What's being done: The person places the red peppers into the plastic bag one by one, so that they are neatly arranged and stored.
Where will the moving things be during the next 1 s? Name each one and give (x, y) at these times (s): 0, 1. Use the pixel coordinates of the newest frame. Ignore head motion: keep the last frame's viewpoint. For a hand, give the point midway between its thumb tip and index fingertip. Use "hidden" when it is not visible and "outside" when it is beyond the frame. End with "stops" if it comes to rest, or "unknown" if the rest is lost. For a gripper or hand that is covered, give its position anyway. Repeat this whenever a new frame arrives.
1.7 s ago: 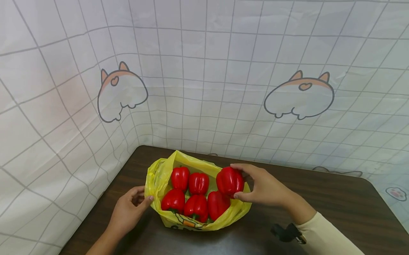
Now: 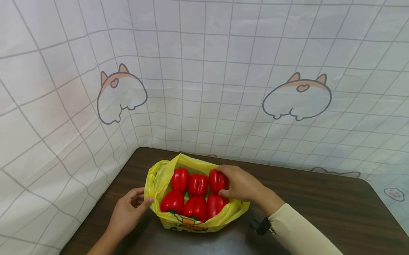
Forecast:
right hand: (216, 179) (225, 178)

